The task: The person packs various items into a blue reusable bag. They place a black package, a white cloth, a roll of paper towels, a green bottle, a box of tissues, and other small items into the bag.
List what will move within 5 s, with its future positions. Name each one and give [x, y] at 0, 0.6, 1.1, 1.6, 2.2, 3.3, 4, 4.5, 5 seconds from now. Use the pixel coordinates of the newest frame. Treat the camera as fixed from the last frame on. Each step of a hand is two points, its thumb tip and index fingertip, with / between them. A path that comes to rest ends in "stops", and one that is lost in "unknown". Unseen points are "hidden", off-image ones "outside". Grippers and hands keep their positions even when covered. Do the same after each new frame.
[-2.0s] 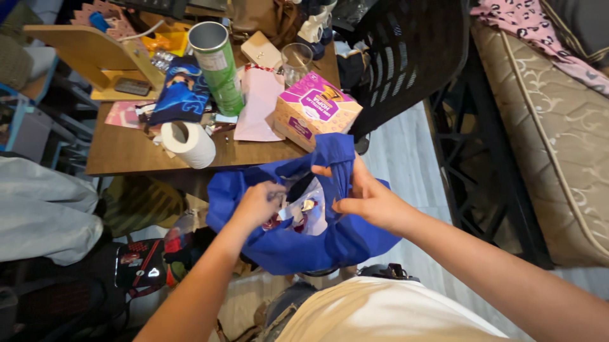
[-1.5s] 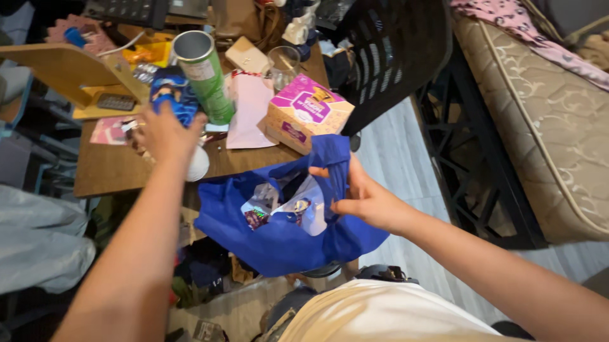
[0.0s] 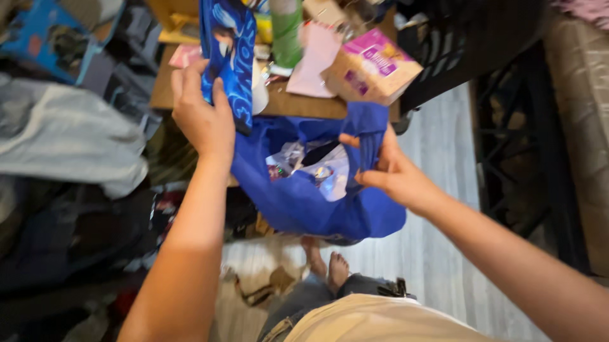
blue reusable bag: [314, 195] [239, 206] [161, 163] [162, 154] [200, 156] [236, 151] [253, 162] [233, 149] [206, 154]
blue printed pouch: [228, 57] [59, 110] outside hidden hidden hidden hidden hidden hidden
white toilet paper roll: [258, 93] [258, 93] [258, 93] [258, 93] [258, 93] [258, 93] [258, 93] [239, 76] [159, 51]
flat black and white package: hidden [235, 50] [235, 50] [235, 50] [235, 50] [288, 79] [313, 168] [268, 139] [242, 141]
left hand: [218, 82]/[207, 63] [82, 136]/[64, 124] [0, 84]/outside [152, 69]/[153, 59] [213, 39]/[216, 34] [249, 88]/[258, 70] [283, 167]/[292, 149] [258, 96]/[258, 68] [181, 74]/[173, 46]
right hand: [361, 178]/[367, 107] [284, 189]/[293, 120] [209, 175]/[239, 115] [203, 162]/[237, 106] [241, 165]/[273, 107] [277, 152]/[312, 93] [295, 167]/[343, 105] [276, 161]/[322, 98] [252, 160]/[291, 94]

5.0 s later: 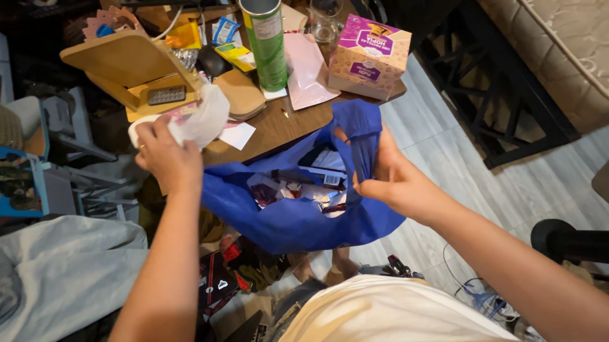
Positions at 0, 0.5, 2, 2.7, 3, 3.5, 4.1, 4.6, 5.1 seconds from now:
blue reusable bag: [304, 207] [305, 198] [361, 176] [372, 173] [365, 174] [340, 174] [335, 177] [341, 173] [340, 161]
white toilet paper roll: [157, 131] [151, 152] stops
flat black and white package: [322, 177] [323, 170] [367, 131] [374, 128] [362, 130] [351, 132] [348, 132] [355, 124] hidden
left hand: [187, 143]/[168, 119] [214, 123]/[209, 110] [293, 109]/[288, 102] [333, 132]/[335, 125] [356, 158]/[351, 157] [236, 136]/[227, 126] [299, 137]/[301, 134] [335, 171]/[341, 163] [280, 86]/[279, 85]
right hand: [357, 190]/[358, 108] [356, 185]/[359, 109] [407, 157]/[402, 88] [410, 152]/[407, 82] [398, 157]/[396, 88] [385, 158]/[385, 88] [375, 158]/[382, 86] [381, 154]/[388, 85] [384, 144]/[389, 77]

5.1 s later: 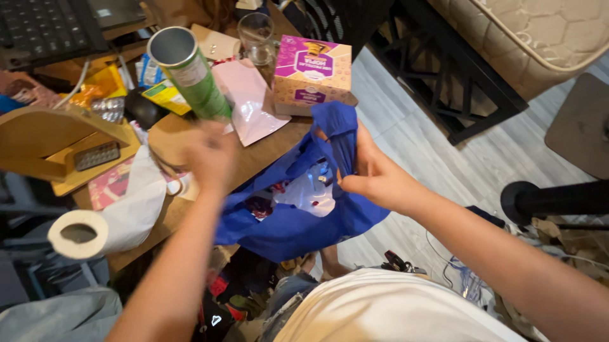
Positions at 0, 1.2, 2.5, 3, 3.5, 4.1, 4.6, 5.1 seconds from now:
blue reusable bag: [300, 211] [307, 226] [319, 212] [322, 219] [341, 230] [337, 210] [329, 206] [326, 212]
flat black and white package: hidden [312, 170] [337, 157] hidden hidden hidden hidden hidden
yellow-green packet: [167, 97] [267, 176] [337, 187] [334, 190] [337, 190] [340, 189] [336, 189] [326, 197]
tall green chip can: [190, 76] [190, 76] [197, 70] [260, 127] [355, 176] [363, 181] [357, 173] [346, 179]
left hand: [224, 128]/[223, 126] [269, 181]/[257, 169] [224, 74]/[155, 45] [286, 138]/[223, 115] [364, 180]/[339, 164] [266, 136]/[261, 140] [214, 121]/[214, 122] [192, 137]/[193, 141]
right hand: [342, 185]/[334, 111] [343, 199]/[337, 120] [374, 191]/[372, 111] [375, 191]/[379, 111] [392, 210]/[395, 129] [408, 191]/[410, 115] [390, 189]/[391, 112] [380, 190]/[377, 112]

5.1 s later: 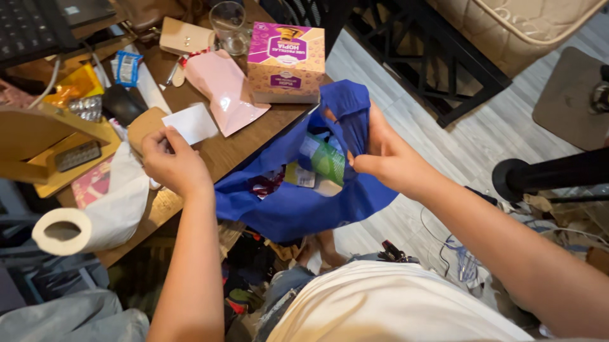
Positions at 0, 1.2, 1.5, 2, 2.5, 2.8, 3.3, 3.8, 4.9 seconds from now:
blue reusable bag: [304, 192] [315, 204] [313, 205] [315, 206] [313, 212] [315, 213] [322, 203] [315, 217] [311, 218]
tall green chip can: [323, 159] [319, 162] [322, 164] [322, 168] [326, 170] [325, 170] [331, 169] hidden hidden
folded white and gold leaflet: [190, 124] [303, 121] [303, 128] [324, 134] [330, 125] [331, 123] [345, 122] [322, 142] [320, 138]
left hand: [171, 130]/[173, 135] [290, 117]/[307, 119] [294, 117]/[290, 124] [295, 114]/[308, 123] [302, 119]/[312, 114] [299, 112]/[312, 114] [314, 118]/[322, 126] [285, 88]/[282, 95] [298, 95]/[288, 90]
right hand: [355, 166]/[347, 90] [318, 128]/[326, 85] [319, 126]/[328, 88] [313, 137]/[323, 102] [324, 119]/[329, 99] [326, 116]/[321, 99] [323, 136]/[322, 109] [351, 117]/[340, 107] [327, 124]/[320, 108]

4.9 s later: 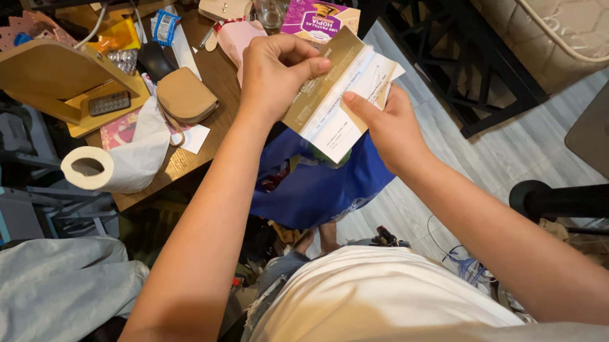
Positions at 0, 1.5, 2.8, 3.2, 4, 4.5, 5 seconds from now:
blue reusable bag: [319, 188] [316, 183] [305, 171] [305, 173] [309, 164] [314, 166] [319, 169]
yellow-green packet: hidden hidden [289, 149] [287, 154] [303, 141] [304, 144] [308, 145]
tall green chip can: hidden [342, 149] [324, 147] [324, 149] [328, 133] [329, 133] [337, 142]
folded white and gold leaflet: [341, 95] [326, 146] [320, 127] [318, 132] [329, 117] [330, 118] [336, 121]
white paper card: [193, 138] [193, 138] [221, 129] [253, 115] [342, 130] [346, 131] [352, 139]
tan zip purse: [187, 96] [187, 96] [187, 96] [187, 96] [187, 96] [191, 94] [221, 80]
left hand: [325, 64]/[316, 58] [316, 134]/[327, 124] [239, 146]/[229, 125] [253, 109]/[249, 108] [246, 107]/[243, 105] [204, 102]/[151, 105] [232, 97]/[198, 80]
right hand: [349, 96]/[344, 81] [347, 113]/[349, 55] [341, 127]/[348, 57] [346, 131]/[352, 62] [365, 125]/[370, 54] [365, 126]/[377, 52] [375, 136]/[391, 61]

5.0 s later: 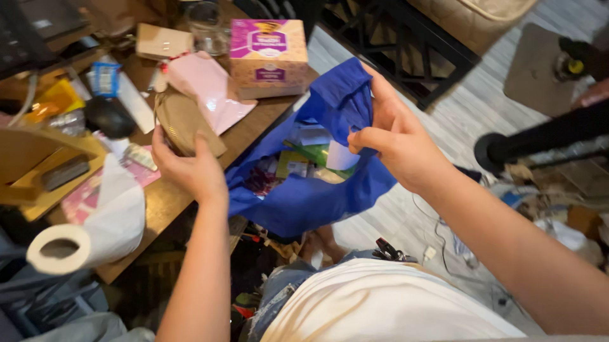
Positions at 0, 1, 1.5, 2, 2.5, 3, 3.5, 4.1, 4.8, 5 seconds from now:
blue reusable bag: [309, 185] [592, 260] outside outside outside outside outside outside outside outside
yellow-green packet: [292, 165] hidden hidden hidden outside outside outside outside outside outside
tall green chip can: [319, 155] hidden hidden outside outside outside outside outside outside outside
white paper card: [342, 156] outside outside outside outside outside outside outside outside outside
tan zip purse: [186, 123] [568, 247] outside outside outside outside outside stops
left hand: [199, 135]/[159, 128] [520, 245]/[547, 227] outside outside outside outside outside outside outside outside
right hand: [353, 141]/[348, 68] outside outside outside outside outside outside outside outside outside

